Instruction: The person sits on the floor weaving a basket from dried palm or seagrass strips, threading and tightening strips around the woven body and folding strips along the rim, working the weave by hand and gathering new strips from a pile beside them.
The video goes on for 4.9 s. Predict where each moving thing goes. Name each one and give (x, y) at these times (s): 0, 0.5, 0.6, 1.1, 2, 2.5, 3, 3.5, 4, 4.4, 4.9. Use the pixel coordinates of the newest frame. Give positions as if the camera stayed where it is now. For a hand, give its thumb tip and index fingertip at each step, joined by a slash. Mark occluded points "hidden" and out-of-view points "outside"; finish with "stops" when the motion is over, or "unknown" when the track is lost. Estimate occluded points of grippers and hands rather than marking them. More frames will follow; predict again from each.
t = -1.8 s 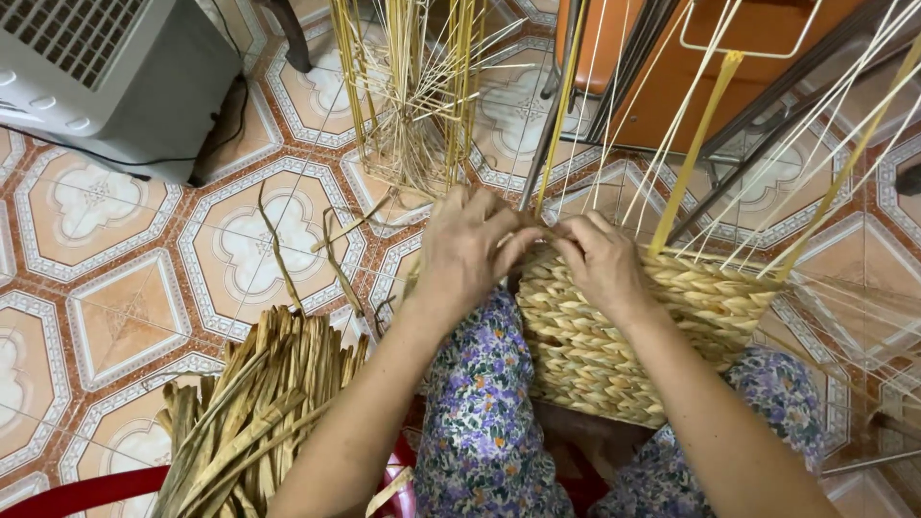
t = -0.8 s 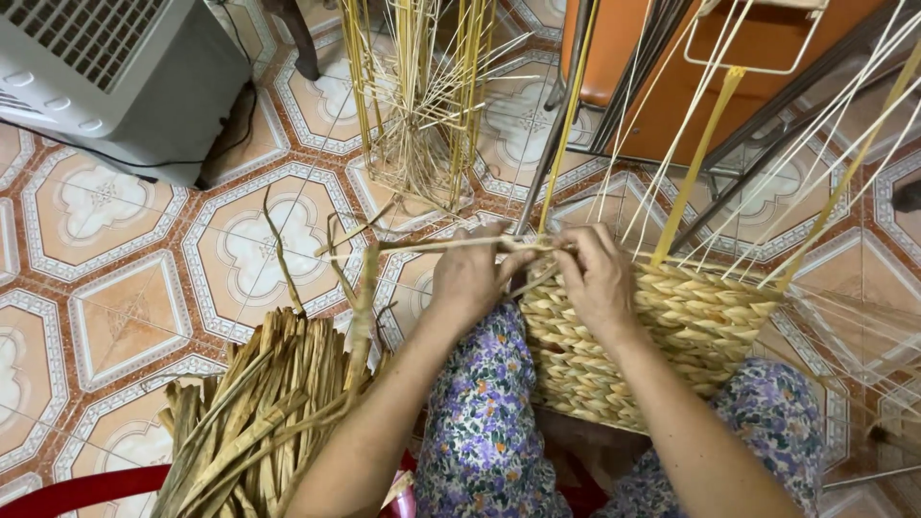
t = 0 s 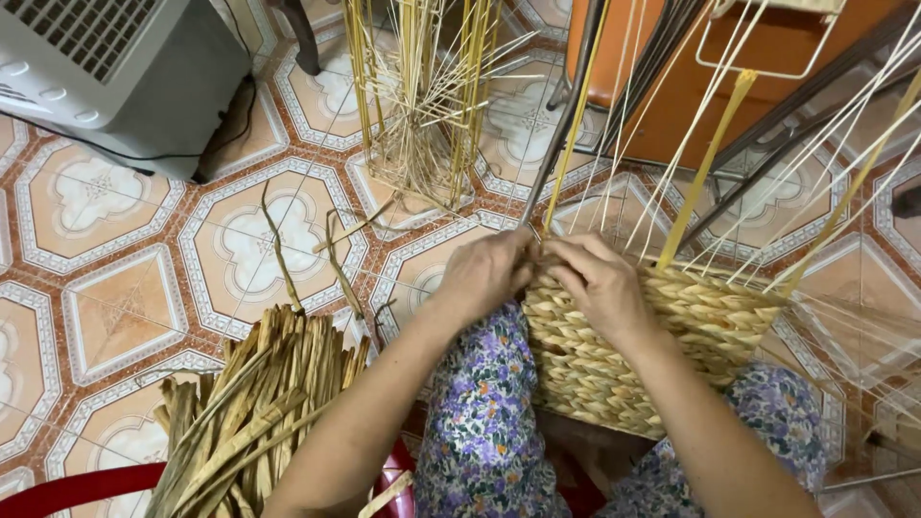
woven basket on yellow wire frame: (643, 342) (644, 343) (646, 338) (644, 340) (640, 336) (645, 344) (642, 346) (641, 340) (637, 337) (627, 346) (623, 341)
thin dried seagrass strip: hidden (532, 204) (533, 195) (528, 225) (481, 252) (481, 238) (475, 243) (469, 266) (470, 221) stops
left hand: (529, 268)/(520, 250) (543, 259)/(531, 236) (543, 261)/(528, 242) (529, 240)/(541, 234) (538, 236)/(550, 233) (538, 233)/(548, 231) (537, 236)/(546, 240) (519, 227)/(521, 228) (425, 189)/(459, 204) (497, 278)/(501, 291) (547, 289)/(512, 265)
right hand: (552, 264)/(551, 246) (555, 238)/(563, 225) (555, 239)/(563, 227) (571, 268)/(554, 243) (671, 352)/(660, 337) (671, 356)/(660, 340) (669, 359)/(655, 345) (671, 357)/(657, 344) (647, 346)/(632, 333) (523, 232)/(516, 225) (527, 217)/(526, 220)

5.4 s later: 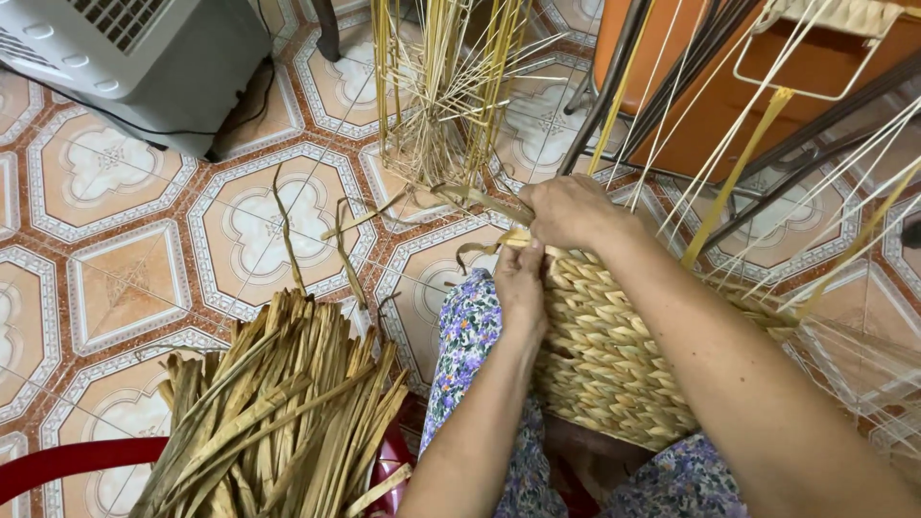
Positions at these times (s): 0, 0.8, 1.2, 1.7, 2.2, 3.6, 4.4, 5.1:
woven basket on yellow wire frame: (640, 353) (642, 347) (642, 347) (648, 350) (648, 346) (661, 339) (678, 350) (676, 353)
wide dried seagrass strip: (515, 239) hidden hidden hidden hidden (586, 335) (569, 362) (582, 362)
thin dried seagrass strip: (482, 201) (508, 224) (497, 228) (492, 241) (474, 240) (505, 238) (572, 300) (703, 289)
left hand: (535, 238)/(536, 235) (567, 236)/(573, 250) (572, 245)/(566, 240) (550, 231)/(564, 234) (551, 232)/(561, 234) (544, 232)/(549, 235) (578, 251)/(584, 230) (581, 260)/(587, 246)
right hand: (541, 231)/(531, 213) (612, 237)/(585, 238) (602, 243)/(600, 241) (572, 247)/(578, 235) (575, 240)/(586, 243) (628, 461)/(639, 437) (579, 276)/(613, 226) (648, 289)/(650, 282)

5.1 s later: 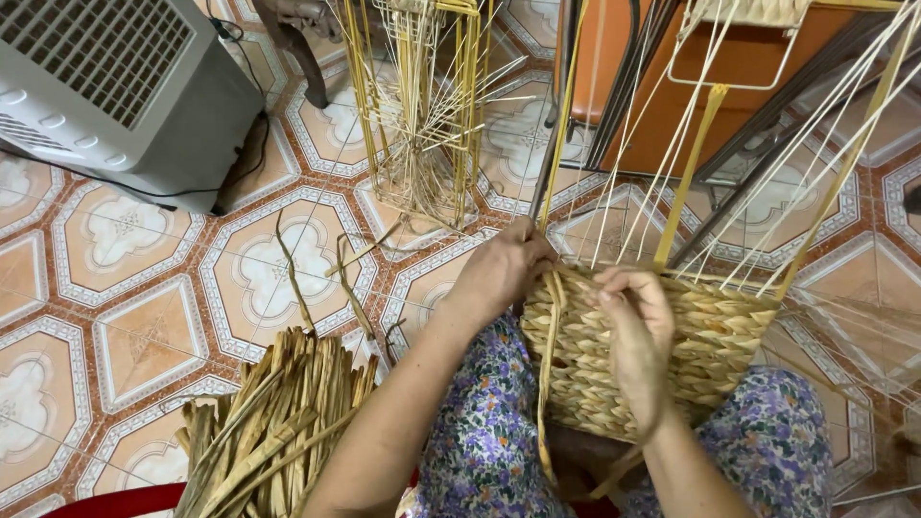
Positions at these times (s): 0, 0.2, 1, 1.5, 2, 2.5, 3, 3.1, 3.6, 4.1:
wide dried seagrass strip: (547, 374) (547, 374) (547, 374) (547, 374) (626, 257) (650, 206) (627, 266) (627, 265) (639, 275) (616, 272)
thin dried seagrass strip: (583, 285) (671, 286) (730, 294) (593, 269) (653, 308) (653, 308) (653, 308) (653, 308) (653, 308) hidden
left hand: (546, 268)/(549, 255) (549, 265)/(544, 255) (555, 258)/(557, 249) (558, 247)/(566, 241) (572, 266)/(572, 260) (560, 243)/(561, 246) (572, 259)/(569, 260) (583, 270)/(580, 257) (555, 247)/(555, 232) (590, 271)/(588, 261)
right hand: (608, 290)/(608, 284) (644, 265)/(641, 244) (588, 275)/(583, 257) (588, 291)/(601, 284) (682, 264)/(672, 262) (607, 230)/(597, 229) (646, 278)/(646, 255) (650, 281)/(652, 270) (663, 297)/(683, 292) (630, 283)/(636, 280)

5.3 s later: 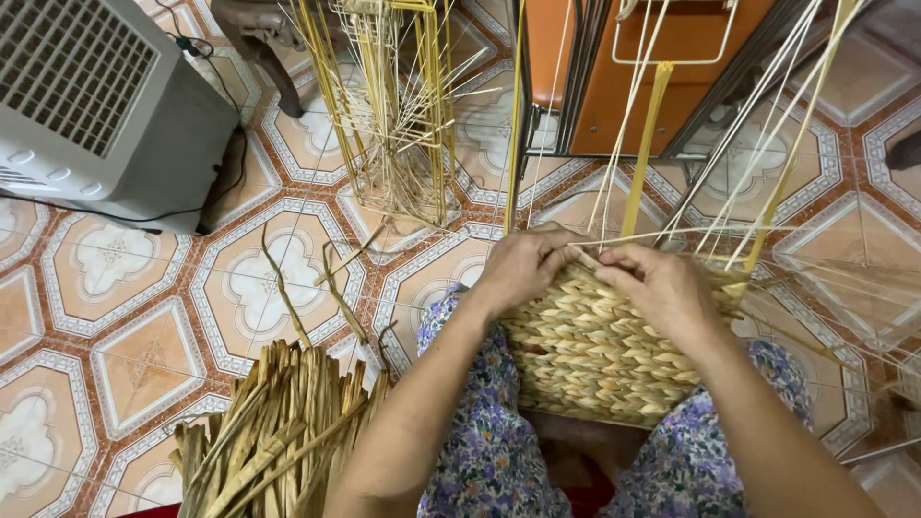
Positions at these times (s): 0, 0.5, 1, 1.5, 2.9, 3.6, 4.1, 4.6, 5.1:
wide dried seagrass strip: (727, 281) (727, 281) (742, 298) (661, 248) (645, 273) (650, 250) (673, 256) (641, 271) (614, 283)
thin dried seagrass strip: (587, 262) (598, 264) (600, 285) (603, 305) hidden hidden hidden hidden hidden
left hand: (578, 260)/(587, 244) (557, 256)/(554, 233) (579, 261)/(575, 252) (569, 242)/(565, 237) (585, 245)/(581, 245) (594, 250)/(590, 251) (602, 249)/(592, 246) (600, 245)/(594, 242) (591, 260)/(598, 253)
right hand: (606, 274)/(611, 273) (609, 284)/(628, 274) (606, 275)/(605, 262) (635, 214)/(622, 218) (611, 297)/(623, 293) (641, 255)/(627, 252) (614, 272)/(613, 269) (649, 266)/(631, 252) (635, 274)/(645, 259)

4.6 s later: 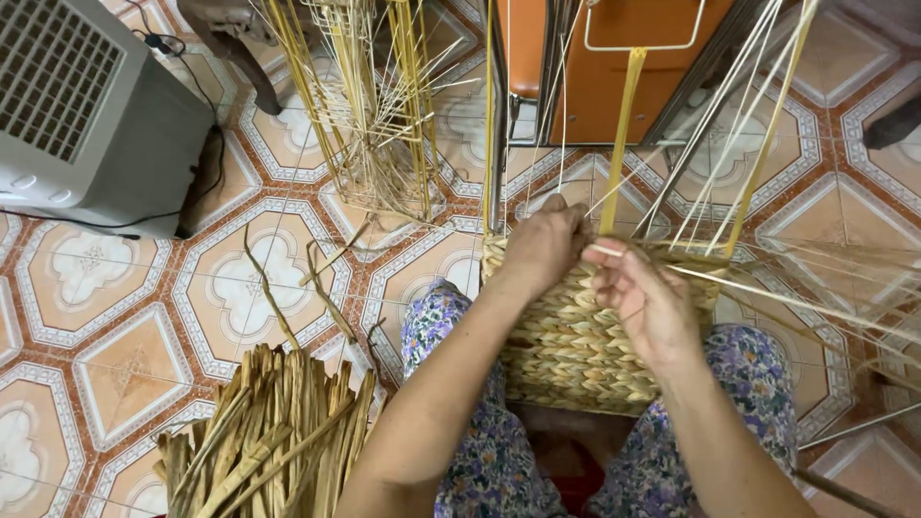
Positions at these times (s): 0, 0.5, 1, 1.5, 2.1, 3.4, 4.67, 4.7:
woven basket on yellow wire frame: (593, 328) (600, 332) (598, 339) (600, 337) (604, 341) (606, 312) (609, 329) (609, 329)
wide dried seagrass strip: (627, 261) (602, 274) (606, 282) (609, 282) (617, 287) (639, 275) (642, 292) (642, 292)
left hand: (585, 237)/(579, 234) (577, 252)/(583, 245) (504, 240)/(499, 221) (507, 250)/(512, 261) (518, 261)/(524, 261) (225, 422)/(235, 422) (524, 392)/(530, 378) (528, 376)/(534, 362)
right hand: (633, 256)/(615, 242) (620, 265)/(630, 249) (628, 267)/(646, 266) (631, 266)/(646, 267) (645, 269)/(656, 267) (694, 284)/(677, 280) outside outside

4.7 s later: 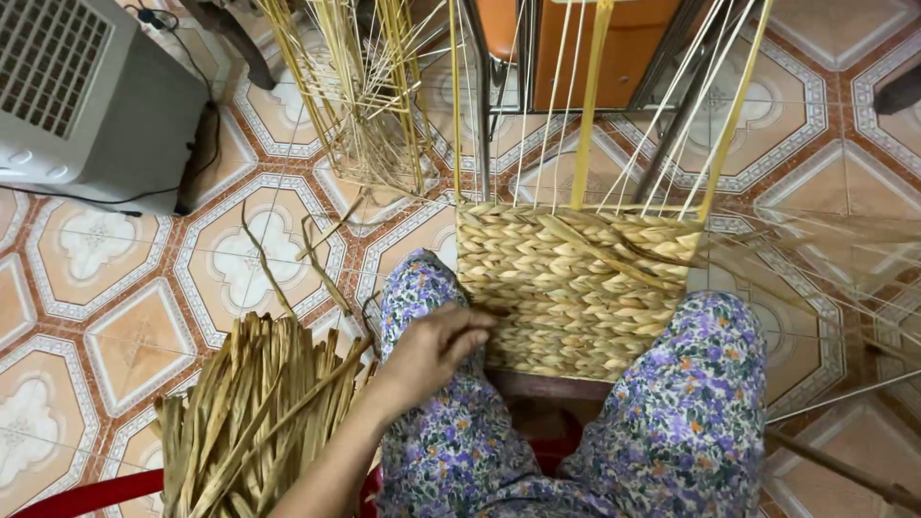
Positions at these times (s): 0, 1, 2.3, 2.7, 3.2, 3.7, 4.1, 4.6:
wide dried seagrass strip: (604, 255) (708, 300) hidden (666, 216) (640, 258) (642, 206) (642, 206) (629, 210)
left hand: (493, 340)/(499, 327) (541, 241)/(536, 233) (560, 237)/(556, 233) (541, 242)/(551, 230) (543, 255)/(547, 240) (543, 239)/(542, 235) (545, 238)/(542, 231) (541, 248)/(547, 229)
right hand: (889, 307)/(886, 303) (560, 234)/(570, 225) unknown

